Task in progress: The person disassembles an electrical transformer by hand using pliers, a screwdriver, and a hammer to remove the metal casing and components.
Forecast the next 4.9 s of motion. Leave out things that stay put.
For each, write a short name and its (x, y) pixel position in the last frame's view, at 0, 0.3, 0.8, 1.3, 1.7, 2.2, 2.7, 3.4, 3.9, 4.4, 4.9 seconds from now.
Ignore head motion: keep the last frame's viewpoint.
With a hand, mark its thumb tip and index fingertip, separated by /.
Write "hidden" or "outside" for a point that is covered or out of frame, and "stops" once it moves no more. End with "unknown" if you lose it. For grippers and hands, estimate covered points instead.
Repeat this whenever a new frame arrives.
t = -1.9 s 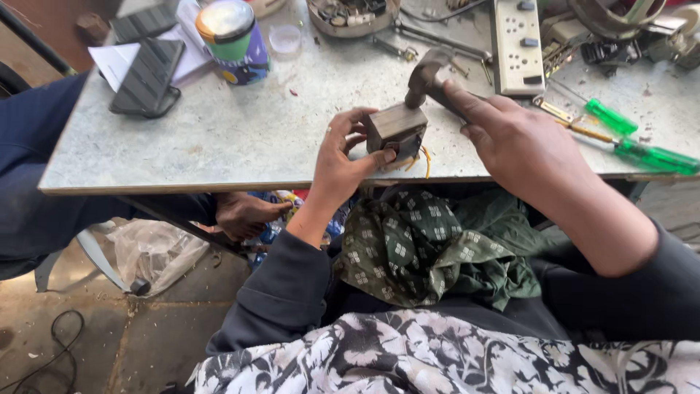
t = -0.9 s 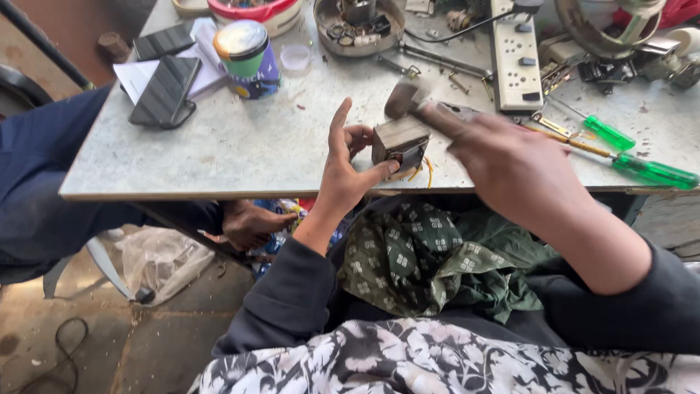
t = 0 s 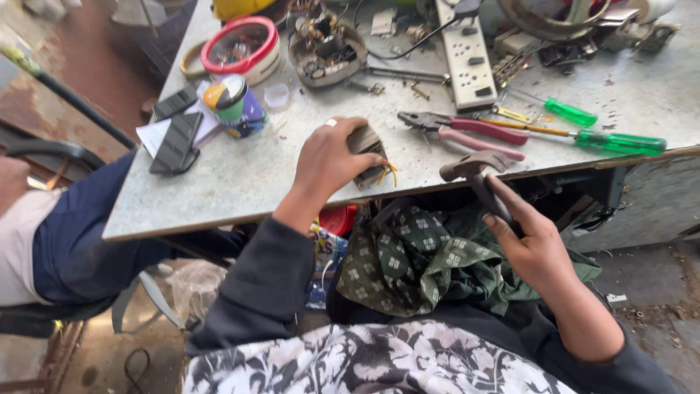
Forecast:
small transformer with yellow wires: (367, 153) (360, 159) (361, 164) (358, 165) (363, 163) (362, 161) (356, 155) (384, 138) (380, 150) (371, 163) (372, 167)
metal hammer: (492, 199) (491, 199) (369, 151) (362, 139) (402, 134) (412, 118) (357, 147) (509, 151) (493, 193) (387, 146) (409, 118)
left hand: (379, 160)/(362, 125) (361, 175)/(333, 143) (369, 185)/(316, 137) (372, 188)/(307, 133) (372, 187)/(323, 135) (374, 186)/(326, 134) (377, 176)/(323, 129) (394, 165)/(361, 125) (396, 166)/(360, 126) (392, 174)/(325, 127) (394, 187)/(321, 128)
right hand: (488, 220)/(493, 178) (486, 220)/(490, 176) (383, 169)/(346, 142) (372, 152)/(338, 122) (417, 161)/(392, 123) (410, 153)/(394, 110) (376, 172)/(353, 144) (498, 180)/(500, 142) (491, 214)/(495, 173) (409, 164)/(386, 134) (412, 154)/(395, 112)

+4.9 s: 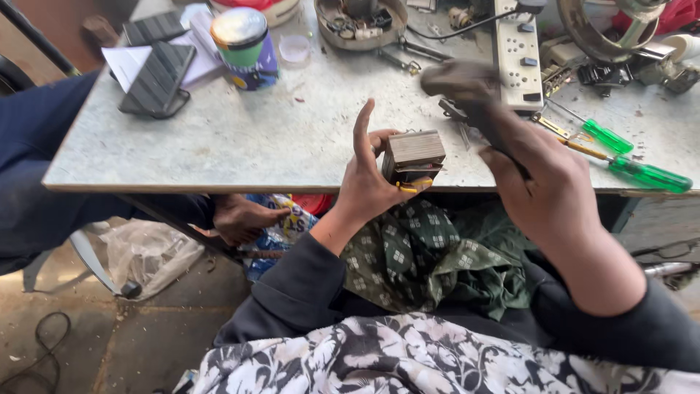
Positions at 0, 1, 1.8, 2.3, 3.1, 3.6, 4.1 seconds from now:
metal hammer: (487, 115) (552, 163) (507, 150) (479, 148) (493, 146) stops
long screwdriver with green handle and yellow shaft: (612, 162) (612, 162) (612, 162) (612, 162) (612, 162) (612, 162) (629, 177)
left hand: (429, 183)/(365, 103) (424, 196)/(384, 110) (418, 205)/(389, 117) (422, 202)/(404, 135) (425, 188)/(398, 135) (432, 193)/(396, 130) (431, 192)/(394, 115)
right hand: (480, 155)/(479, 106) (549, 198)/(552, 159) (499, 192)/(498, 144) (461, 145)/(446, 128) (431, 195)/(439, 186) (598, 181)/(604, 174) (650, 198)/(659, 188)

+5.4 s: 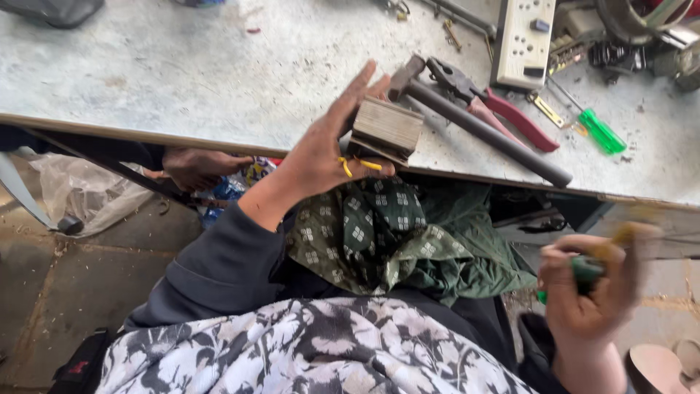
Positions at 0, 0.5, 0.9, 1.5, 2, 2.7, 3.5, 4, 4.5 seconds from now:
small transformer with yellow wires: (385, 131) (383, 132) (384, 134) (387, 136) (393, 127) (397, 125) (396, 128) (402, 127) (411, 120)
long screwdriver with green handle and yellow shaft: (596, 263) (588, 189) (600, 158) (609, 162) stops
left hand: (388, 178)/(366, 68) (389, 177)/(378, 74) (393, 176)/(376, 82) (397, 185)/(381, 91) (400, 174)/(382, 92) (409, 169)/(376, 87) (401, 175)/(382, 85) (408, 169)/(384, 86) (414, 164)/(386, 81)
right hand: (535, 247)/(547, 228) (585, 206)/(600, 175) (592, 167)/(595, 145) (410, 188)/(422, 167) (414, 159)/(423, 155) (407, 166)/(418, 164) (412, 178)/(420, 164) (409, 178)/(418, 180) (404, 173)/(416, 178)

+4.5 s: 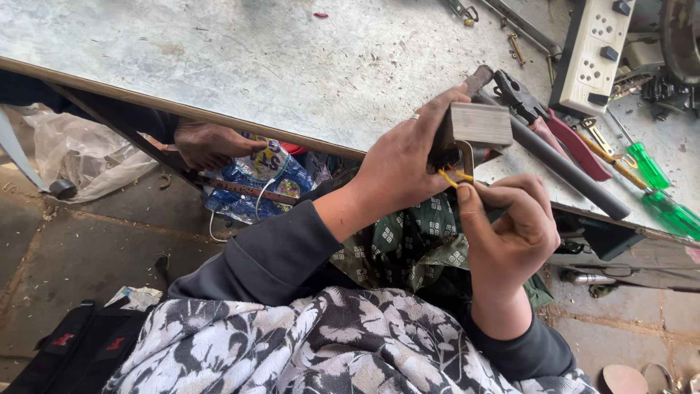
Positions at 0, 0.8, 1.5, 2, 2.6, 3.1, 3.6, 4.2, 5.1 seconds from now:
small transformer with yellow wires: (476, 132) (464, 138) (439, 144) (440, 133) (434, 133) (442, 137) (448, 137) (458, 135) (470, 134)
pliers with red and pink handles: (549, 123) (549, 123) (518, 125) (566, 97) (450, 257) (483, 248) (463, 240) (446, 217) (467, 189)
left hand: (468, 177)/(459, 89) (441, 169)/(456, 104) (423, 182)/(451, 110) (446, 179)/(441, 96) (446, 159)/(430, 96) (444, 162)/(444, 98) (445, 156)/(457, 95) (468, 107)/(467, 104) (477, 92)/(483, 113)
right hand: (466, 186)/(479, 192) (496, 205)/(515, 181) (550, 156)/(555, 131) (628, 108)/(630, 101) (473, 273)/(466, 242) (506, 294)/(462, 230) (465, 293)/(463, 221) (435, 260)/(459, 201) (459, 214)/(480, 196)

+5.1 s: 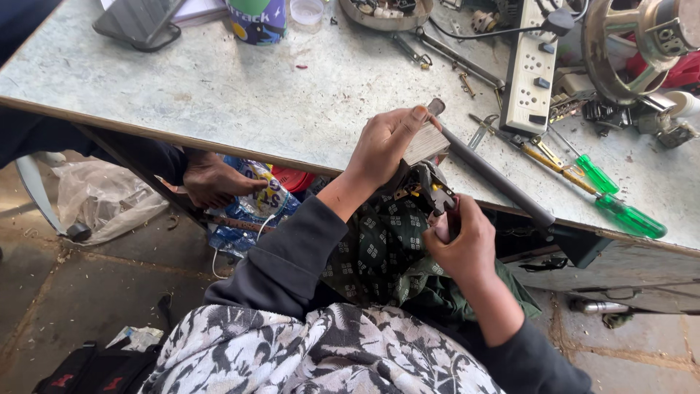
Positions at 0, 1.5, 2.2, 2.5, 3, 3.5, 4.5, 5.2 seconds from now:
small transformer with yellow wires: (424, 148) (433, 150) (438, 150) (443, 157) (430, 154) (424, 152) (419, 150) (411, 153)
pliers with red and pink handles: (437, 202) (479, 180) (482, 171) (478, 159) (524, 221) (437, 221) (432, 230) (434, 267)
left hand: (420, 111)/(435, 131) (430, 111)/(451, 133) (441, 109)/(453, 141) (451, 120)/(464, 146) (428, 114)/(443, 133) (418, 108)/(435, 126) (408, 108)/(430, 122) (414, 117)/(410, 112)
right hand: (431, 225)/(448, 206) (481, 196)/(497, 171) (494, 175)/(503, 155) (499, 132)/(516, 123) (468, 193)/(474, 189) (435, 230)/(464, 222) (424, 255)/(439, 245) (431, 286)/(431, 265)

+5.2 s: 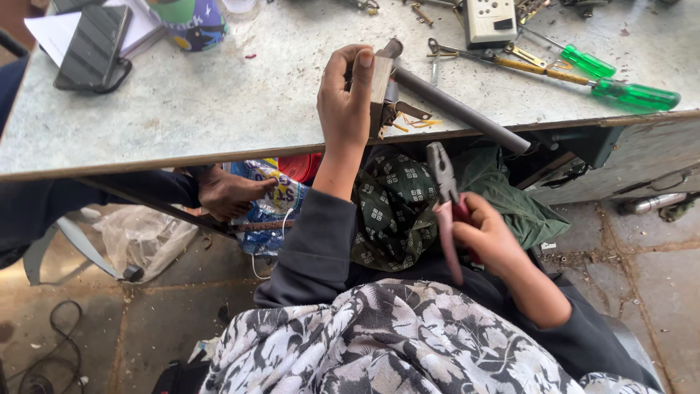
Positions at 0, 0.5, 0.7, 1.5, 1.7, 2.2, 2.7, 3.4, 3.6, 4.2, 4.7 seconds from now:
small transformer with yellow wires: (382, 96) (383, 95) (377, 97) (369, 99) (370, 98) (359, 97) (347, 106) (351, 103) (354, 100) (358, 116) (420, 209)
pliers with red and pink handles: (448, 206) (411, 174) (409, 162) (414, 161) (419, 169) (407, 179) (414, 179) (401, 190) (399, 179) (395, 168) (469, 262)
left hand: (368, 56)/(370, 55) (399, 77)/(360, 55) (391, 94)/(349, 55) (395, 126)/(353, 73) (391, 129)/(356, 68) (376, 136)/(357, 73) (355, 152)/(347, 83) (366, 146)/(350, 75) (370, 142)/(354, 73) (385, 139)/(342, 88) (438, 241)/(410, 181)
right hand: (450, 225)/(445, 205) (408, 203)/(419, 187) (412, 175)/(410, 174) (409, 181)/(411, 158) (414, 188)/(405, 168) (403, 206)/(400, 186) (422, 209)/(401, 207) (397, 203)/(387, 184) (391, 190)/(393, 162) (390, 194)/(397, 147) (459, 283)/(445, 263)

